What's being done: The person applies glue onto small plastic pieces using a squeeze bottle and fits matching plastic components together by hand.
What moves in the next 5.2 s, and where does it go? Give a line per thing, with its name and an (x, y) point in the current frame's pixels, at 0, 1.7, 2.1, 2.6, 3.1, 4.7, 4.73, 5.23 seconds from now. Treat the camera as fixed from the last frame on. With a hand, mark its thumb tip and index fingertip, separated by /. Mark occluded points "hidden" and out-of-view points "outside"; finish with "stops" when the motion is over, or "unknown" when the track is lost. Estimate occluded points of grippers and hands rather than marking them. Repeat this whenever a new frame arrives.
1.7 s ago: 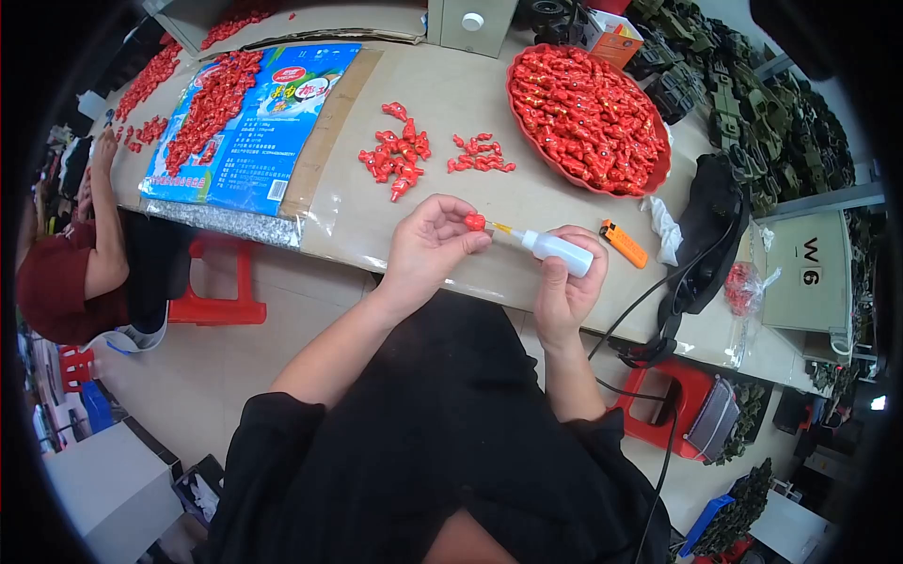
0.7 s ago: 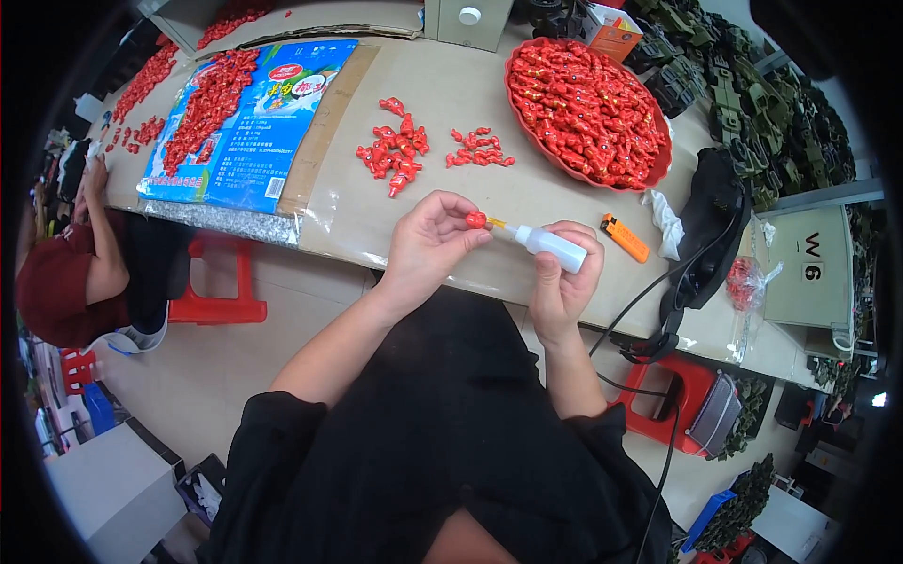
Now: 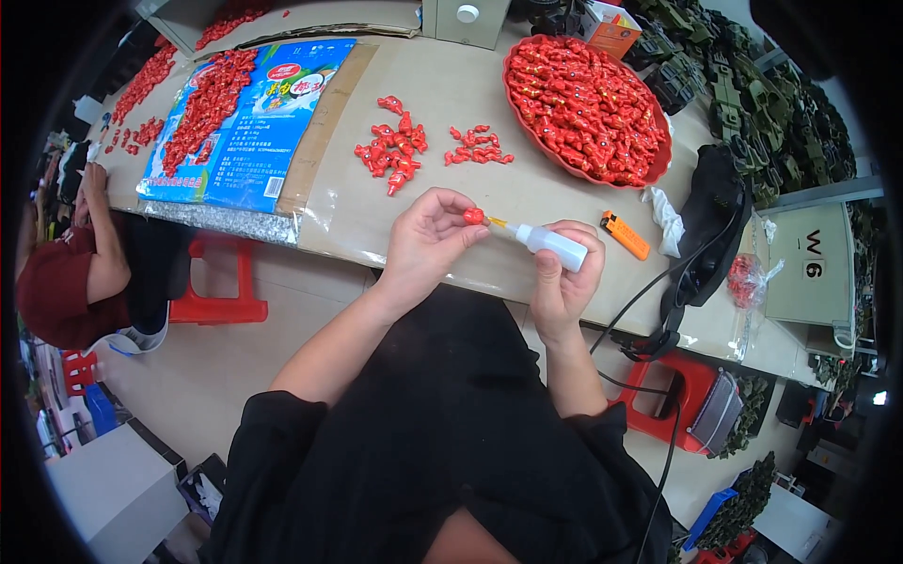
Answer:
white glue squeeze bottle with yellow nozzle: (552, 245) (549, 235) (551, 236) (550, 240) (548, 243) (555, 216) stops
red plastic figurine body: hidden hidden (469, 223) (470, 225) (471, 215) (444, 225) (443, 224) (441, 205)
bunch of small red plastic pieces: (477, 147) (477, 147) (477, 147) (477, 147) (477, 147) (477, 147) (469, 144) (468, 181)
right hand: (545, 253)/(564, 234) (547, 240)/(559, 222) (548, 240)/(559, 223) (548, 243)/(558, 226) (542, 247)/(561, 229) (490, 196)/(486, 158) (484, 185)/(479, 144) (490, 213)/(484, 176)

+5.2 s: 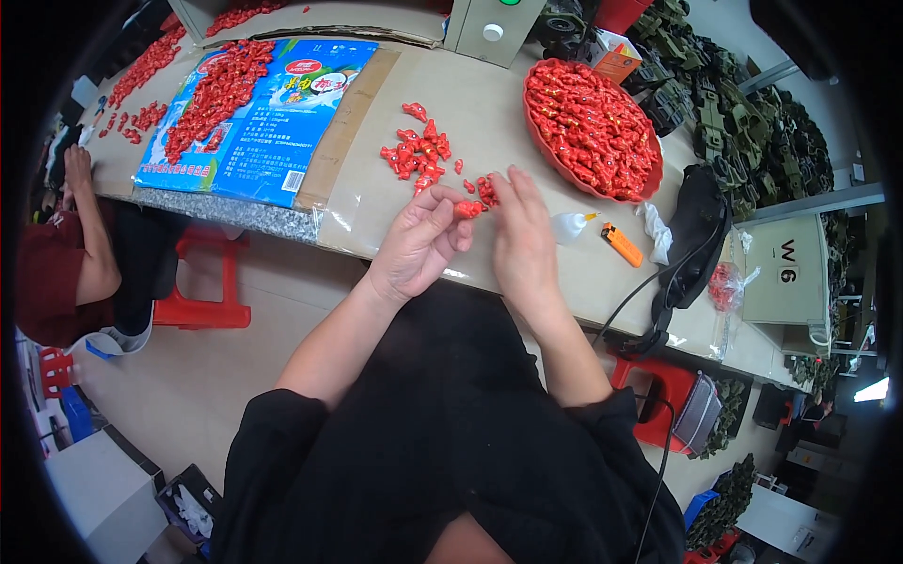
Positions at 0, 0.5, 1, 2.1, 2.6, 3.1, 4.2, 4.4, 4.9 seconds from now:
red plastic figurine body: (467, 210) (473, 212) (481, 220) (509, 271) (508, 269) (507, 267) (504, 258) stops
small red plastic limb piece: hidden hidden (512, 244) (520, 275) (518, 274) (516, 271) (511, 264) stops
left hand: (448, 204)/(460, 201) (453, 204)/(467, 201) (462, 217)/(477, 207) (500, 267)/(509, 260) (502, 267)/(510, 260) (501, 266)/(510, 257) (502, 264)/(515, 246) stops
right hand: (505, 221)/(503, 186) (505, 220)/(511, 205) (519, 247)/(519, 239) (524, 284)/(528, 277) (525, 283)/(524, 274) (526, 276)/(524, 269) (519, 264)/(515, 261) stops

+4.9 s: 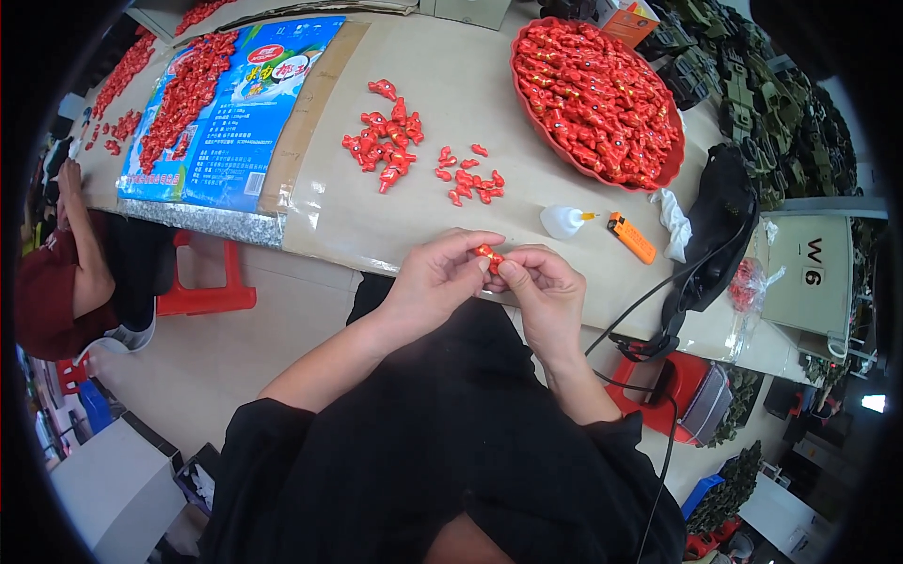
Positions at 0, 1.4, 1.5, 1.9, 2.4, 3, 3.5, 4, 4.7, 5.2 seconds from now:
red plastic figurine body: (488, 257) (487, 231) (490, 233) (487, 240) (485, 258) stops
small red plastic limb piece: (497, 262) (493, 235) (495, 238) (494, 245) (497, 264) stops
left hand: (485, 264)/(506, 242) (488, 237)/(503, 224) (487, 236)/(502, 223) (486, 246)/(502, 229) (484, 269)/(503, 246) (482, 272)/(506, 249) (486, 263)/(504, 238) (484, 264)/(502, 243) stops
right hand: (507, 266)/(503, 261) (504, 237)/(498, 235) (506, 237)/(500, 235) (505, 246)/(500, 240) (507, 270)/(505, 262) (510, 275)/(508, 265) (511, 264)/(504, 258) (501, 268)/(494, 267) (509, 266)/(502, 257) (507, 270)/(503, 264)

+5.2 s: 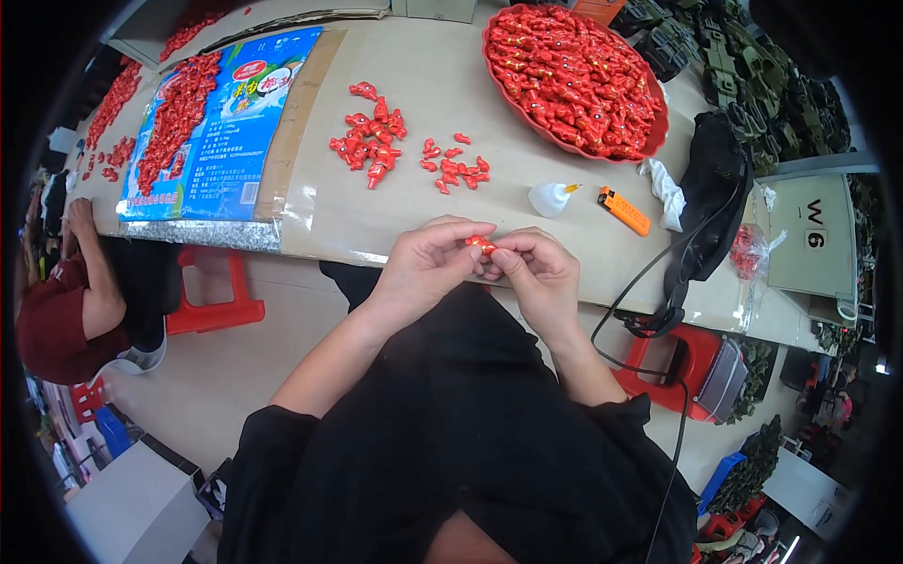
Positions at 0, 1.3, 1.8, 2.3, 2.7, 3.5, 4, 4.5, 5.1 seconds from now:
right hand: (501, 253)/(496, 248) (508, 245)/(497, 241) (503, 247)/(495, 244) (503, 247)/(496, 245) (506, 247)/(497, 243) (504, 252)/(496, 250) (514, 240)/(503, 233) stops

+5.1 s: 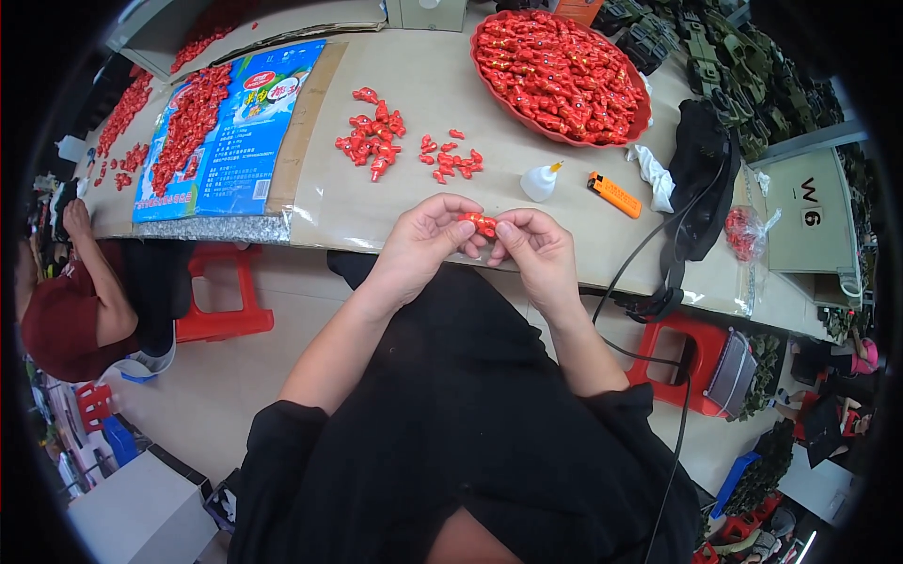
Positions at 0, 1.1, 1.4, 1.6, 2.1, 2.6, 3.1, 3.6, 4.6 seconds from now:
white glue squeeze bottle with yellow nozzle: (539, 182) (539, 182) (539, 182) (539, 182) (539, 182) (539, 182) (539, 182) (534, 184) (531, 202)
red plastic figurine body: (480, 224) (481, 233) (479, 234) (472, 225) (471, 220) (460, 216) (454, 213) (458, 212) (466, 191)
left hand: (473, 226)/(481, 213) (475, 232)/(486, 225) (470, 230)/(480, 223) (463, 225)/(473, 214) (464, 226)/(470, 206) (446, 222)/(457, 202) (442, 221)/(450, 201) (449, 226)/(453, 199) (468, 201)/(470, 178)
right hand: (505, 226)/(496, 222) (502, 232)/(493, 230) (508, 230)/(499, 230) (510, 219)/(501, 217) (538, 217)/(561, 203) (511, 313)/(518, 304) (557, 276)/(574, 262) (520, 202)/(553, 169) (546, 207)/(542, 181)

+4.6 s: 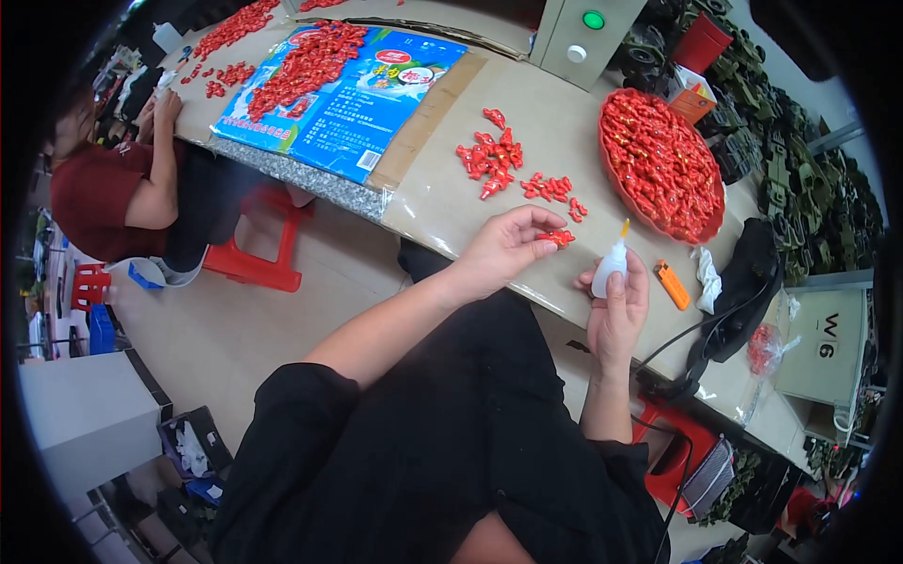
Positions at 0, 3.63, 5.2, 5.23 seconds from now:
red plastic figurine body: (557, 238) (533, 237) (519, 232) (519, 232)
left hand: (557, 248)/(564, 229) (533, 253)/(536, 222) (515, 214)/(535, 232) (515, 214)/(535, 232)
right hand: (619, 277)/(621, 254) (595, 279)/(607, 269) (601, 266)/(609, 254) (599, 266)/(608, 253)

